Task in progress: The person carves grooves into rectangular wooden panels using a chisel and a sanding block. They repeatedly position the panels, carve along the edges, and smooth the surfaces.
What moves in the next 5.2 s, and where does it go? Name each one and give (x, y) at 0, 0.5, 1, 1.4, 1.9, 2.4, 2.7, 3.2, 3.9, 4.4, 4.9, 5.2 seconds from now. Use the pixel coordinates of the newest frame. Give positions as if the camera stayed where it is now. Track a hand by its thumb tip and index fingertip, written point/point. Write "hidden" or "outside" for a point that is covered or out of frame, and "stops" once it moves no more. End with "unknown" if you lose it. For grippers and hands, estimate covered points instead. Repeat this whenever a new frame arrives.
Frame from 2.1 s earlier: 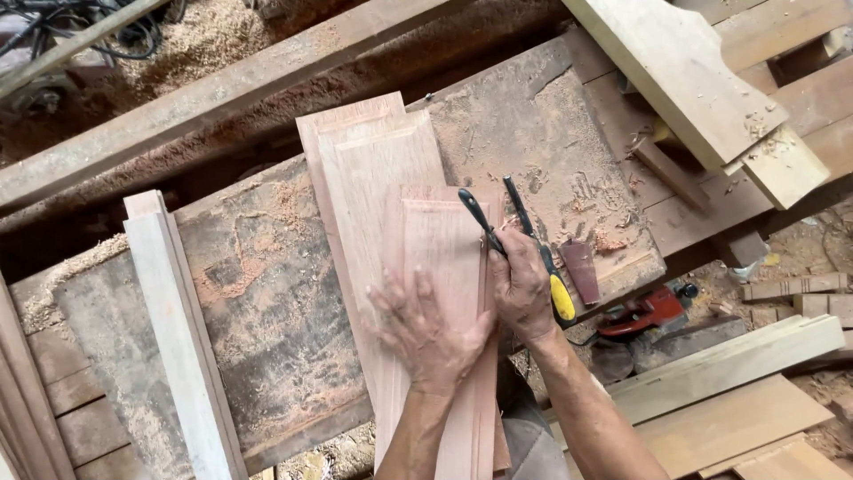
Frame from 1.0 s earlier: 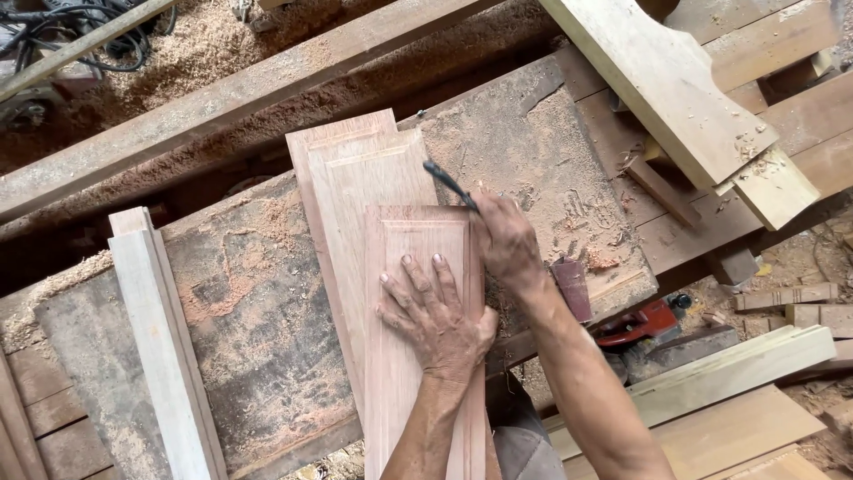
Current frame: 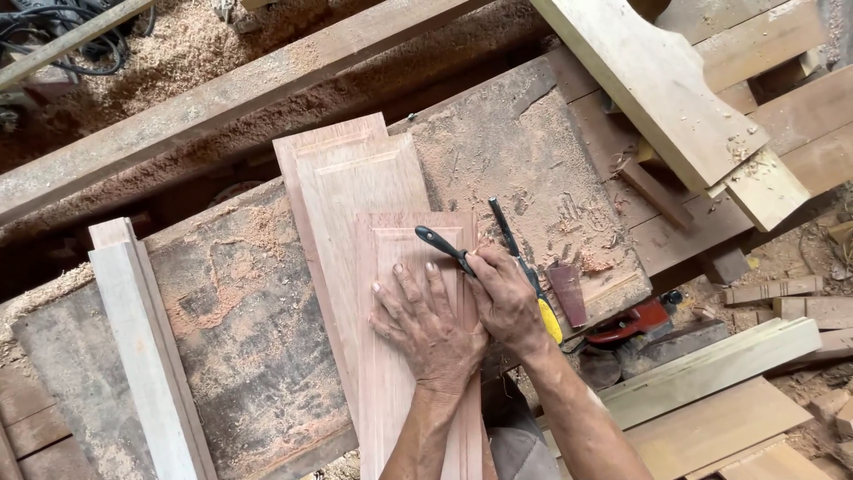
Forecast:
black spokeshave: (473, 269) (486, 236) (478, 245) (502, 154) (477, 240) (479, 226) (476, 250) (496, 166) (554, 209) stops
pinkish raised wooden panel: (418, 384) (422, 385) (418, 380) (422, 373) (418, 377) (416, 375) (415, 373) (417, 374) (429, 388) (404, 403) (412, 413) (419, 458)
pale grey wooden rail with tenons: (152, 372) (152, 372) (152, 372) (152, 372) (152, 372) (152, 372) (152, 372) (152, 372) (152, 372) (152, 372) (173, 365) (289, 348)
left hand: (482, 305)/(429, 263) (481, 308)/(429, 259) (468, 256)/(434, 223) (471, 269)/(435, 221) (476, 259)/(432, 223) (472, 256)/(429, 221) (469, 253)/(431, 222) (473, 267)/(433, 220) (434, 271)/(392, 222) (362, 296)/(324, 264) (201, 421)/(142, 428) (319, 468)/(290, 440)
right hand: (466, 277)/(465, 258) (489, 233)/(482, 221) (471, 249)/(469, 231) (494, 173)/(492, 159) (469, 245)/(469, 229) (480, 231)/(477, 216) (470, 255)/(468, 234) (494, 163)/(490, 154) (454, 442)/(463, 396) (433, 430)/(436, 399) (480, 412)/(484, 390) (428, 466)/(422, 399)

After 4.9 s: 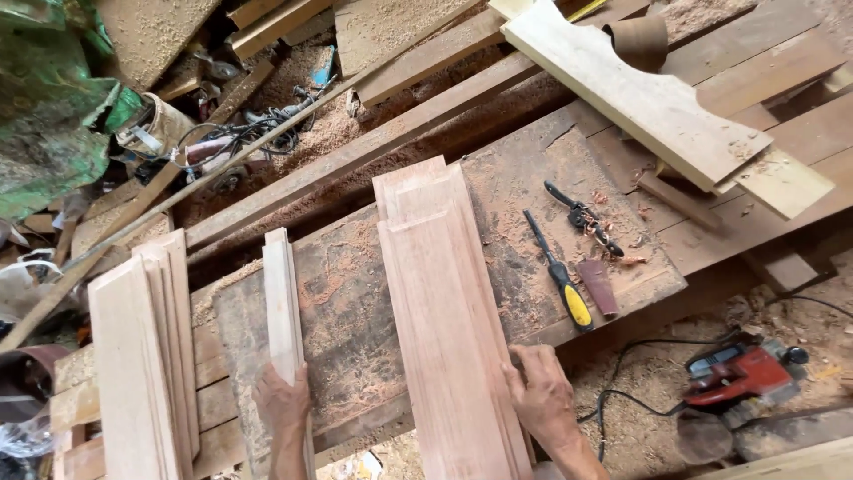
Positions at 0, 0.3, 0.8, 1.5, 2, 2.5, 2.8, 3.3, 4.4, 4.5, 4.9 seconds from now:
pinkish raised wooden panel: (449, 360) (443, 366) (452, 356) (475, 356) (473, 349) (469, 349) (466, 340) (465, 331) (465, 337) (467, 344) (464, 350)
pale grey wooden rail with tenons: (288, 357) (369, 339) (555, 324) (560, 339) (557, 334) (559, 339) (555, 331) (550, 318) (541, 331) (542, 338) (540, 341)
left hand: (303, 363)/(267, 364) (372, 356)/(357, 349) (437, 320)/(396, 307) (465, 309)/(426, 295) stops
right hand: (506, 365)/(511, 349) (446, 361)/(450, 330) (553, 334)/(554, 312) (549, 335)/(555, 311) (543, 332)/(551, 305) (545, 331)/(552, 307) (539, 329)/(549, 303) (527, 344)/(547, 309) (494, 313)/(535, 260) stops

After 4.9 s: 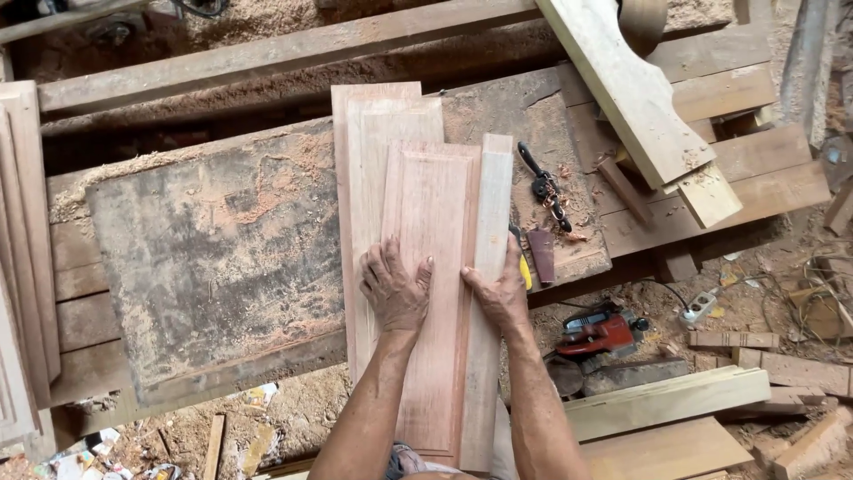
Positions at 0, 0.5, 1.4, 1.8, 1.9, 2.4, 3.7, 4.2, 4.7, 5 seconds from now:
pinkish raised wooden panel: (425, 305) (431, 301) (431, 301) (431, 301) (431, 301) (431, 301) (431, 301) (416, 295) (413, 286) (413, 286)
pale grey wooden rail with tenons: (486, 303) (524, 292) (599, 221) stops
chisel with yellow and black handle: (516, 237) (516, 237) (516, 237) (485, 285) (478, 296) (470, 256) (502, 332) (483, 304) (472, 303) (469, 302)
left hand: (431, 260)/(394, 241) (430, 259)/(393, 242) (498, 284)/(430, 228) (486, 284)/(426, 225) (483, 283)/(425, 225) (454, 260)/(401, 216) (471, 242)/(471, 250) (435, 185)/(412, 157) stops
right hand: (461, 268)/(507, 227) (507, 257)/(562, 220) (575, 192)/(602, 166) (500, 270)/(517, 251) (478, 281)/(499, 252) (451, 260)/(459, 247) (497, 370)/(520, 342) (483, 326)/(489, 298) (473, 323)/(475, 296) (472, 320)/(473, 293)

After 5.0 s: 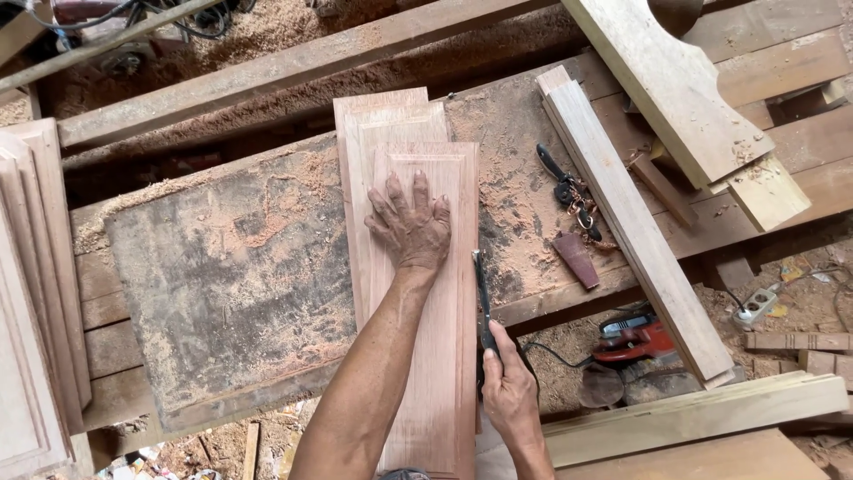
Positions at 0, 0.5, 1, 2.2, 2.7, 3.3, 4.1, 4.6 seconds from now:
chisel with yellow and black handle: (486, 329) (483, 319) (484, 321) (482, 289) (481, 283) (479, 264) (483, 276) (481, 270)
right hand: (490, 351)/(490, 320) (486, 345)/(489, 313) (488, 341)/(492, 309) (490, 314)/(489, 283) (489, 304)/(487, 274) (488, 284)/(486, 251) (493, 296)/(491, 267) (494, 284)/(488, 255)

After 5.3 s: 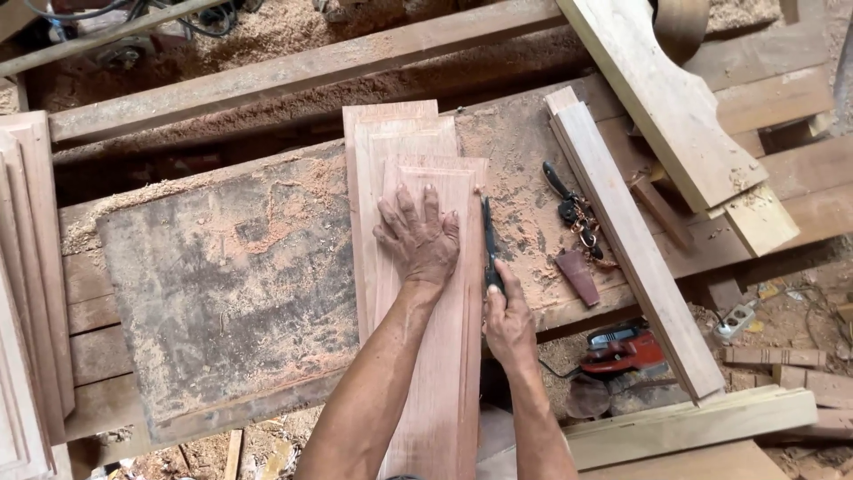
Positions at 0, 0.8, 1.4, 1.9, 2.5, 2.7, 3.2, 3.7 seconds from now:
chisel with yellow and black handle: (493, 272) (493, 276) (493, 264) (493, 256) (495, 246) (495, 244) (497, 238) (501, 210)
right hand: (498, 287)/(494, 257) (500, 291)/(495, 262) (498, 276)/(496, 248) (500, 265)/(496, 235) (501, 254)/(497, 226) (503, 253)/(497, 226) (502, 248)/(499, 222) (507, 223)/(506, 199)

